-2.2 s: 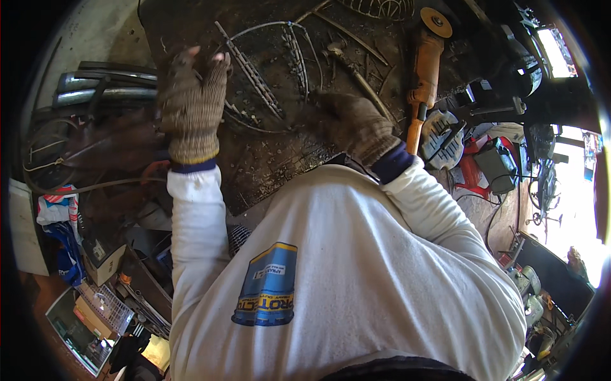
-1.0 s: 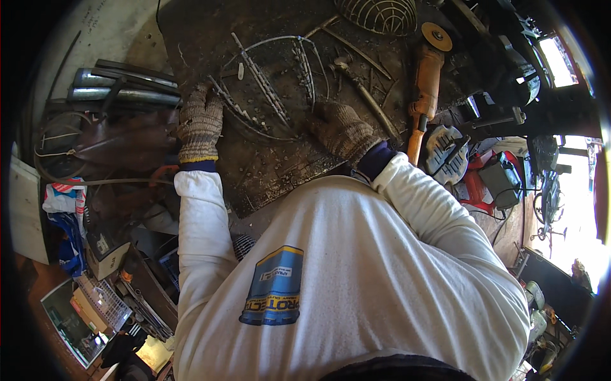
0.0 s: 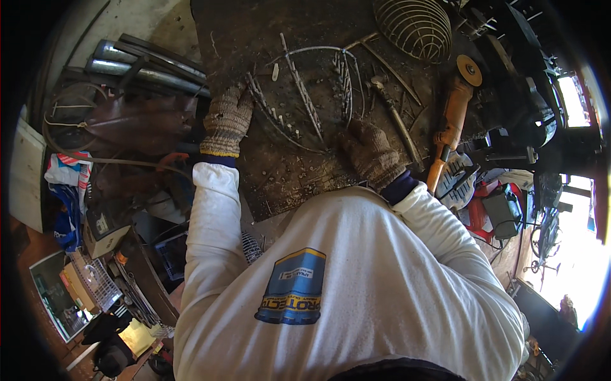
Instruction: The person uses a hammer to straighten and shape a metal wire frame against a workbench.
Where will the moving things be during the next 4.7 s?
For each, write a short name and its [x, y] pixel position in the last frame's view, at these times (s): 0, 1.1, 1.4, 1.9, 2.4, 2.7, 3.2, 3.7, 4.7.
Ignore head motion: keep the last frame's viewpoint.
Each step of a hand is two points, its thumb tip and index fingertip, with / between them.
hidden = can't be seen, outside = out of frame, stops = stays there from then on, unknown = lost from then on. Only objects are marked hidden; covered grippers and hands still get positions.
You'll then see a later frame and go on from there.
left hand: [244, 95]/[240, 82] [241, 84]/[236, 75] [243, 86]/[241, 74] [243, 91]/[239, 78] [254, 98]/[240, 77] [269, 103]/[242, 74] [261, 104]/[236, 80] [313, 174]/[311, 151] [326, 183]/[323, 158]
right hand: [338, 138]/[338, 131] [343, 126]/[346, 121] unknown

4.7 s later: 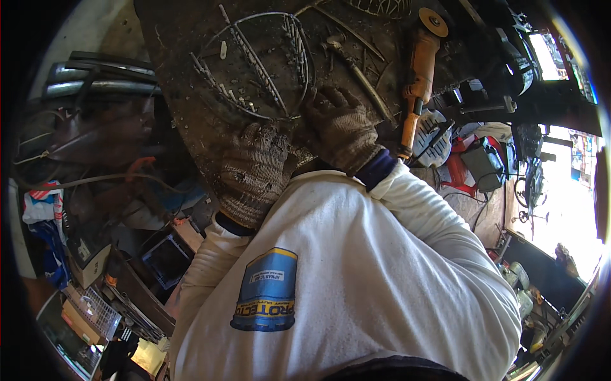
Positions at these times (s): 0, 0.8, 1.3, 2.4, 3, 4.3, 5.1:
left hand: [293, 157]/[286, 131] [286, 124]/[263, 119] [287, 119]/[264, 114] [267, 135]/[250, 123] [243, 128]/[224, 118] [237, 123]/[221, 121] [233, 124]/[218, 122]
right hand: [304, 131]/[307, 99] [380, 108]/[382, 82] [366, 115]/[363, 91] [300, 139]/[304, 101] [296, 138]/[299, 103] [293, 120]/[299, 116] [297, 120]/[305, 109]

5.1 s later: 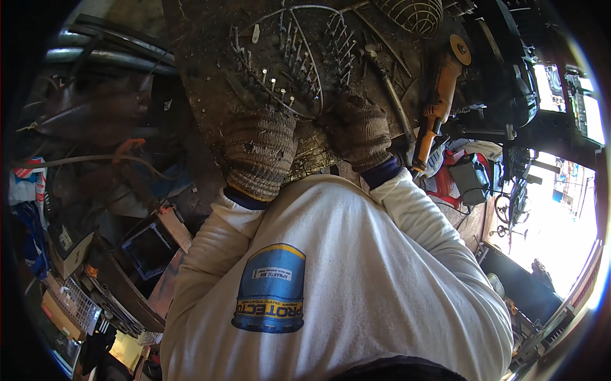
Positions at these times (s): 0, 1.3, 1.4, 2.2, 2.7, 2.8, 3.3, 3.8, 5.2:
left hand: [262, 115]/[247, 110] [267, 114]/[243, 112] [269, 114]/[245, 110] [267, 110]/[239, 115] [266, 111]/[243, 110] [268, 111]/[245, 108] [271, 111]/[238, 119] stops

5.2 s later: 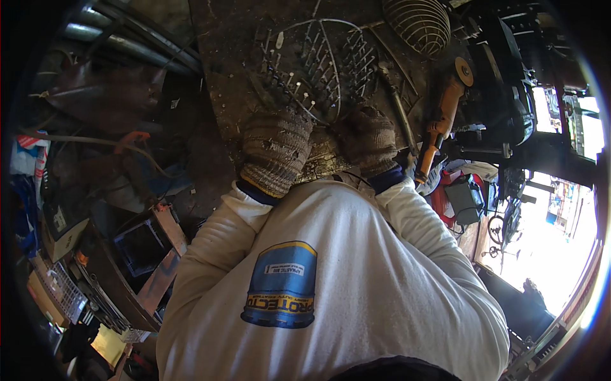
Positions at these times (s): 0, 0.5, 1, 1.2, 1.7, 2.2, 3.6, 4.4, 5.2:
metal-handled hammer: [397, 103] [397, 103] [397, 103] [397, 103] [397, 103] [397, 103] [397, 103] [390, 93] [411, 129]
left hand: [281, 112]/[254, 118] [290, 116]/[260, 111] [283, 111]/[257, 115] [283, 113]/[257, 116] [282, 113]/[258, 115] [285, 119]/[261, 117] [271, 83]/[241, 38] [275, 82]/[237, 42] [327, 133]/[324, 118]
right hand: [329, 134]/[340, 119] [331, 128]/[342, 117] [332, 132]/[339, 112] [330, 134]/[338, 114] [329, 128]/[336, 113] [327, 128]/[338, 118] [331, 127]/[337, 116] [390, 110]/[397, 95] [409, 142]/[399, 130]

